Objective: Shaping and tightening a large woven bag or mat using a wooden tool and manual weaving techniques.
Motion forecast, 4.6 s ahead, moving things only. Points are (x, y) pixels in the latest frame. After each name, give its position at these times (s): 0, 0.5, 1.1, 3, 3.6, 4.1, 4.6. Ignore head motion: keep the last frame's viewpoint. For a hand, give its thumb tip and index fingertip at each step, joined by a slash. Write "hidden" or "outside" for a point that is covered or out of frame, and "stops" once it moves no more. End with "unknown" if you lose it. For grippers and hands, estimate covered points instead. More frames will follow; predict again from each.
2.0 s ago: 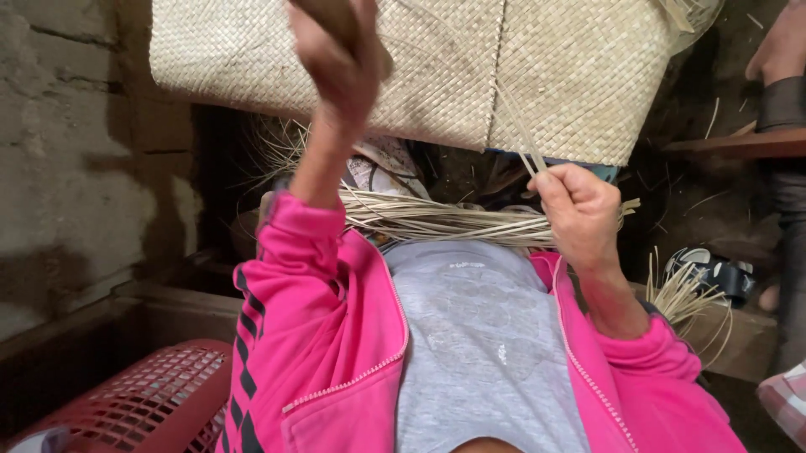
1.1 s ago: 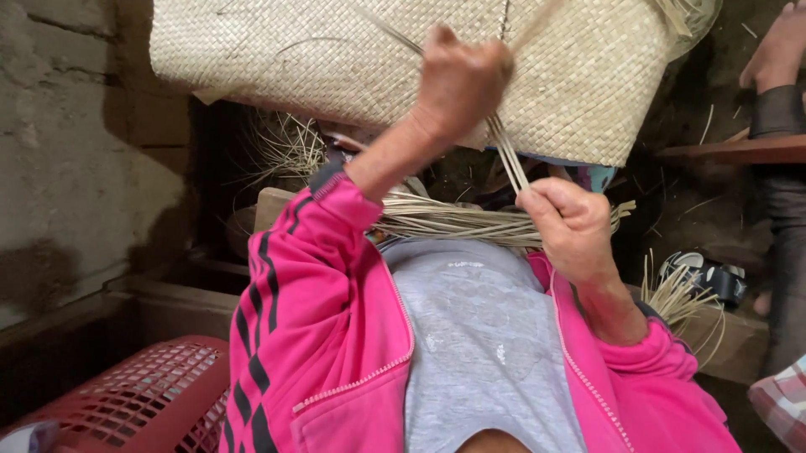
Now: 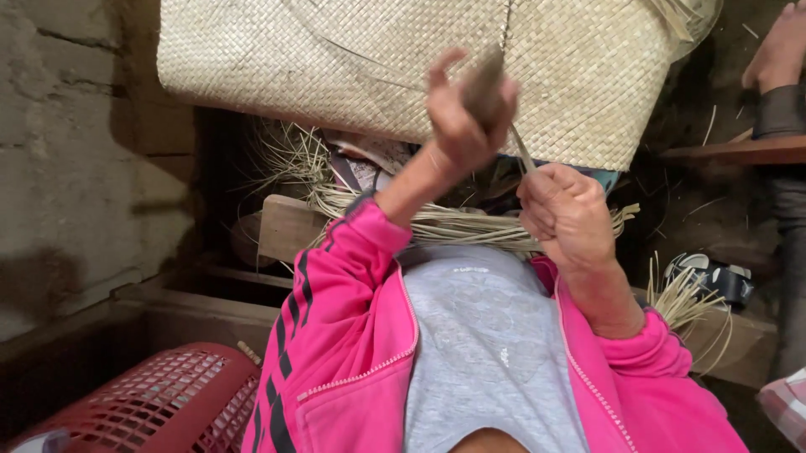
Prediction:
flat wooden scraping stick: (482, 88) (535, 97) (593, 106) hidden hidden (315, 17) (585, 157)
small bunch of pale weaving strips: (514, 136) (459, 117) (428, 86) (535, 163) (507, 171) (455, 130) (440, 127)
right hand: (533, 179)/(530, 194) (547, 230)/(538, 235) (531, 202)/(526, 219) (575, 233)/(566, 248) (518, 199)/(520, 222) (538, 245)/(531, 256) (510, 214)/(510, 218)

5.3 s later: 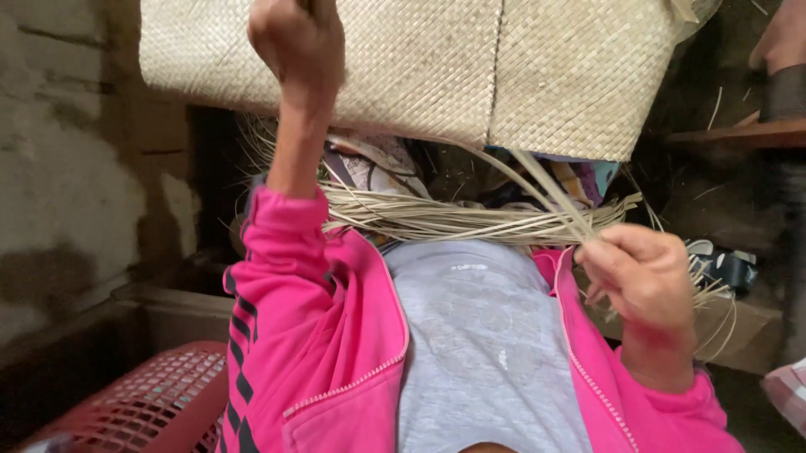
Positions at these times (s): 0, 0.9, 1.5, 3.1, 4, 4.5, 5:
flat wooden scraping stick: hidden (379, 40) (456, 152) (491, 173) (169, 132) (422, 86) (368, 77)
small bunch of pale weaving strips: (523, 172) (476, 142) (680, 248) hidden hidden hidden hidden
small bunch of pale weaving strips: hidden hidden hidden hidden (579, 104) (483, 132) (452, 132)
right hand: (589, 244)/(580, 251) (528, 214)/(519, 230) (537, 214)/(523, 207) unknown

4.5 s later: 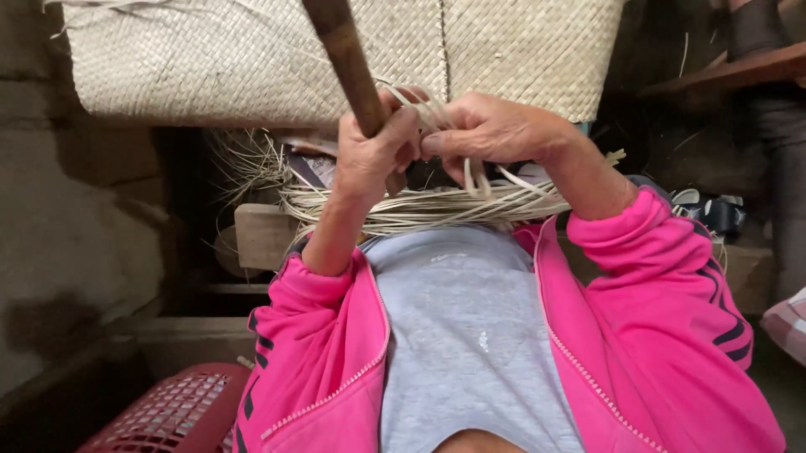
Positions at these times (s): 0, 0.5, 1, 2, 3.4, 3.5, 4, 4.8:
flat wooden scraping stick: (355, 78) (293, 79) (331, 78) (393, 119) outside outside (298, 19) (447, 171)
small bunch of pale weaving strips: (431, 116) (396, 122) (414, 120) (420, 119) (355, 79) (453, 128) (497, 137) (330, 93)
left hand: (413, 109)/(419, 103) (359, 94)/(366, 103) (398, 123)/(392, 80) (430, 170)/(410, 148) (473, 66)/(460, 91) (446, 40)/(438, 72) (307, 4)/(311, 49) (454, 125)/(458, 114)
right hand: (428, 145)/(442, 162) (687, 294)/(634, 302) (462, 141)/(454, 158) (449, 134)/(438, 134) (487, 181)/(487, 190) (512, 222)/(507, 213) (773, 240)/(746, 245) (470, 131)/(480, 155)

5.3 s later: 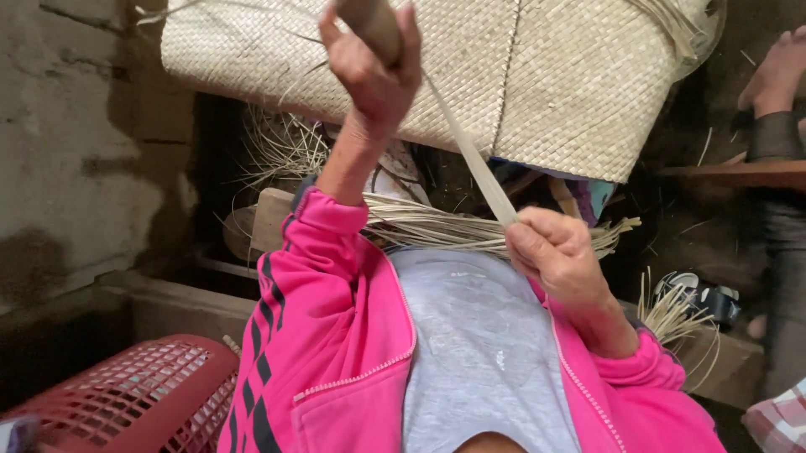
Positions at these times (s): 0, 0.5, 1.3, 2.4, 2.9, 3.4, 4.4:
flat wooden scraping stick: (375, 28) (450, 36) hidden (477, 125) (432, 102) (448, 99) (507, 114)
small bunch of pale weaving strips: (460, 136) (476, 163) (460, 239) hidden hidden hidden hidden
left hand: (407, 11)/(407, 30) (434, 80)/(440, 79) (233, 203)/(211, 209) (480, 163)/(479, 136) (472, 133)/(477, 134) (482, 133)/(487, 136) (547, 155)/(535, 153)
right hand: (513, 233)/(508, 246) (537, 236)/(531, 227) (643, 281)/(640, 276) (661, 156)/(658, 151) unknown

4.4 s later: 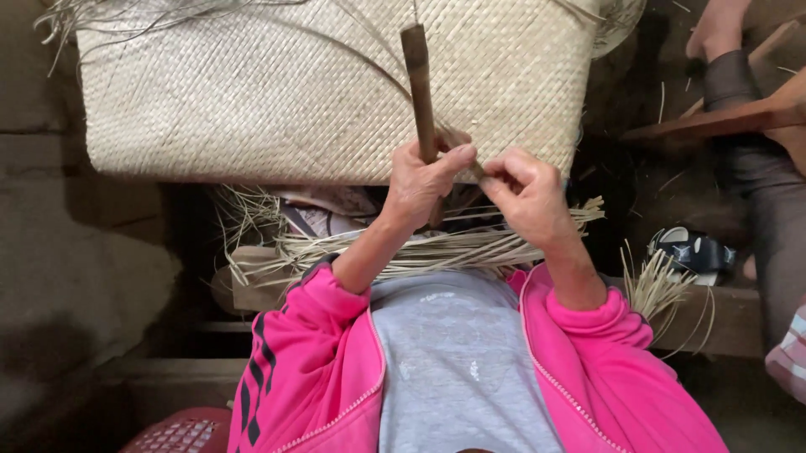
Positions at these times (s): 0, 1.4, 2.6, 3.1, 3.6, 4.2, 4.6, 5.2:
flat wooden scraping stick: (424, 120) (314, 117) hidden (414, 121) (37, 158) (370, 133) (313, 127) (353, 91)
small bunch of thin tan weaving strips: (397, 86) (396, 128) (500, 72) (478, 126) (507, 47) (418, 107) (407, 111) (433, 95)
left hand: (472, 149)/(463, 148) (373, 118)/(375, 106) outside (453, 187)/(476, 141) outside (412, 154)/(417, 149) (302, 81)/(307, 89) (402, 124)/(406, 136)
right hand: (482, 182)/(480, 176) (419, 117)/(399, 87) (541, 168)/(533, 148) (480, 186)/(475, 182) (551, 104)/(539, 111) (470, 145)/(471, 161) (483, 150)/(496, 173) (503, 147)/(509, 160)

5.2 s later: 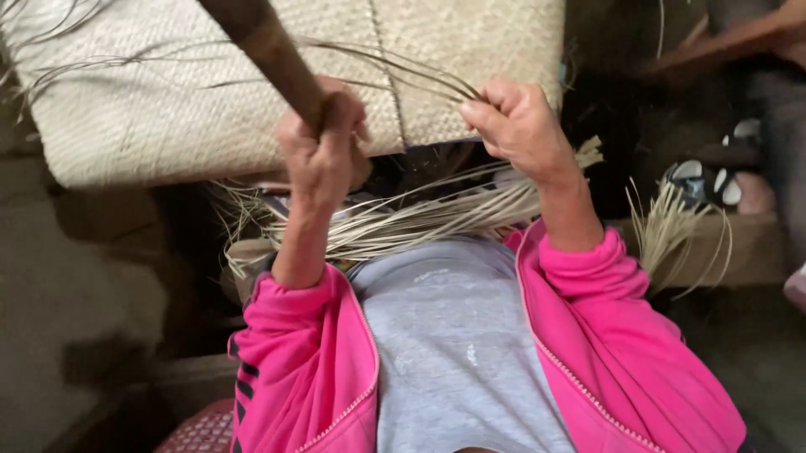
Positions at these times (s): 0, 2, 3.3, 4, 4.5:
flat wooden scraping stick: (287, 73) (420, 42) (189, 103) (243, 111) hidden
small bunch of thin tan weaving strips: (384, 65) (300, 68) (353, 103) (336, 133) (325, 144)
left hand: (349, 102)/(355, 116) (424, 99)/(418, 92) (241, 87)/(252, 78) (278, 67)/(295, 81) (147, 33)/(190, 65)
right hand: (468, 113)/(476, 126) (426, 130)/(432, 137) (445, 145)/(439, 165) (380, 175)/(390, 201) (428, 228)/(426, 232)

